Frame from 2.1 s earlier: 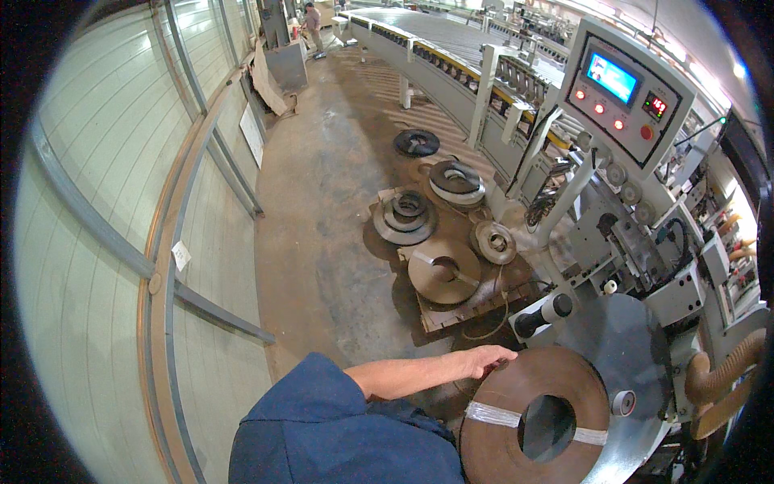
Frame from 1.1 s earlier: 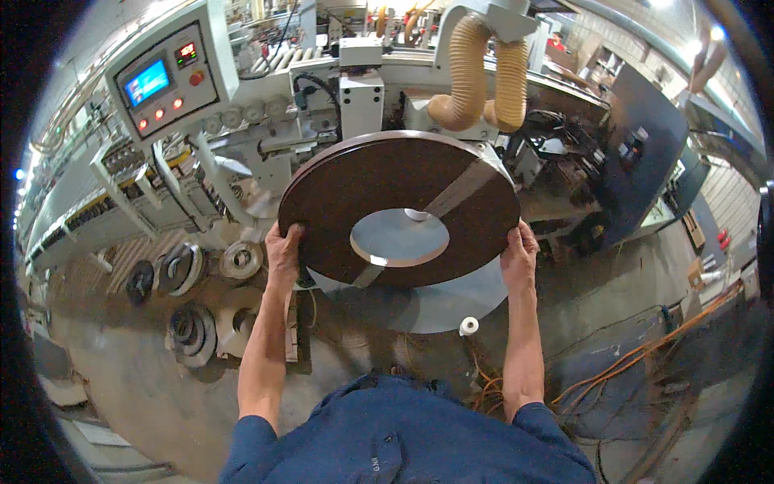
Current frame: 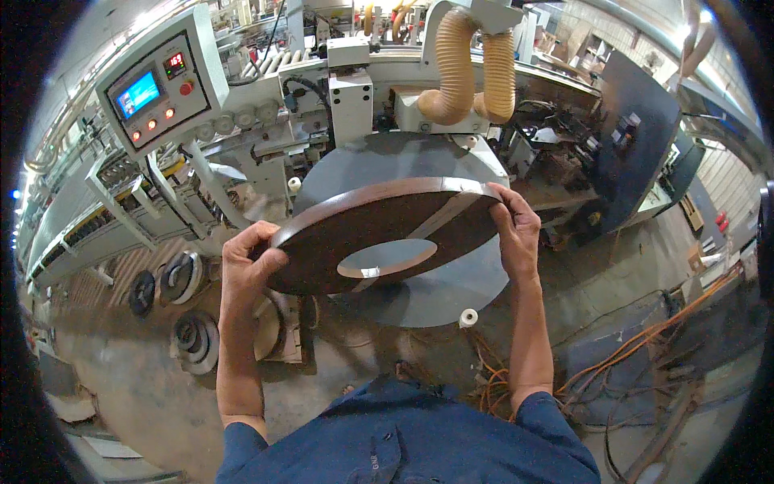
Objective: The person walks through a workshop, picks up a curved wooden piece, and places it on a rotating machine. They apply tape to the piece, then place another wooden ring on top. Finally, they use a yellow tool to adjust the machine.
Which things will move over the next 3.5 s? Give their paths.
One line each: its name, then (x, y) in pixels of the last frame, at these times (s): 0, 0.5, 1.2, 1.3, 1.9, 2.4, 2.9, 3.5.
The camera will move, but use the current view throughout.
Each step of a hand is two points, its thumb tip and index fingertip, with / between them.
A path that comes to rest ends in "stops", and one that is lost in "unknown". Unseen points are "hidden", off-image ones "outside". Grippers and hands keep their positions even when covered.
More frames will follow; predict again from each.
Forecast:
large brown taped edge-banding roll: (387, 241) (393, 242) (413, 237) (412, 235) (403, 235) (409, 157) (415, 209) (417, 208)
left hand: (288, 254)/(287, 238) (327, 309)/(326, 263) (442, 369)/(414, 277) (429, 344)/(400, 265) (327, 283)/(322, 250) (334, 197)/(339, 173) (383, 242)/(397, 227) (374, 256)/(395, 235)
right hand: (494, 203)/(492, 187) (492, 185)/(486, 170) (447, 139)/(429, 160) (451, 157)/(434, 162) (460, 195)/(455, 169) (503, 145)/(501, 129) (490, 219)/(481, 208) (430, 205)/(431, 187)

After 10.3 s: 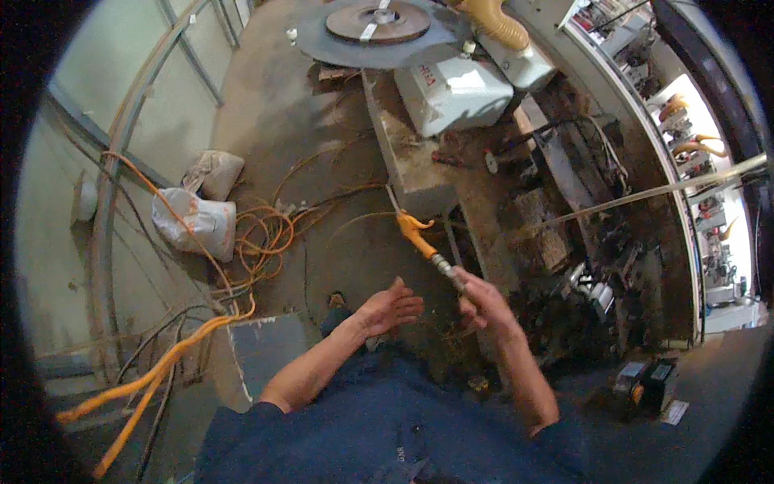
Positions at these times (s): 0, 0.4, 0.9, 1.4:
yellow air blow gun with hose: (415, 231) (343, 115) (417, 64) (377, 39)
left hand: (398, 279)/(416, 291) (335, 106)/(366, 95) (424, 62)/(410, 71) (379, 40)/(377, 49)
right hand: (467, 287)/(457, 270) (401, 209)/(388, 196) (426, 142)/(416, 146) (411, 187)/(400, 187)

